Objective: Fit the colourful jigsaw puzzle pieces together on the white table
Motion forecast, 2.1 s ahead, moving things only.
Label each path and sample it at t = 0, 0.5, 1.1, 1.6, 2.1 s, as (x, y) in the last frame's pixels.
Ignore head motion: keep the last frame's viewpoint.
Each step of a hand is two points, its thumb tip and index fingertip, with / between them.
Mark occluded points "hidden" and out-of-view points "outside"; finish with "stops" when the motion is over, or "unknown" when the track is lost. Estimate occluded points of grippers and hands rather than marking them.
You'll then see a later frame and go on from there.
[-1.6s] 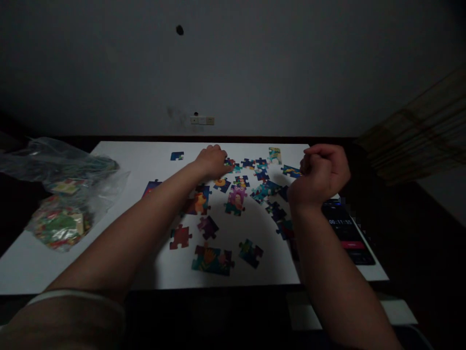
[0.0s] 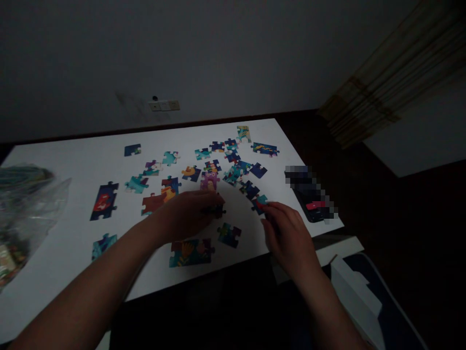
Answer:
right hand: (265, 220)/(261, 207) (245, 200)/(238, 191) (263, 162)/(260, 153) (264, 174)/(260, 178) (258, 171)/(250, 169)

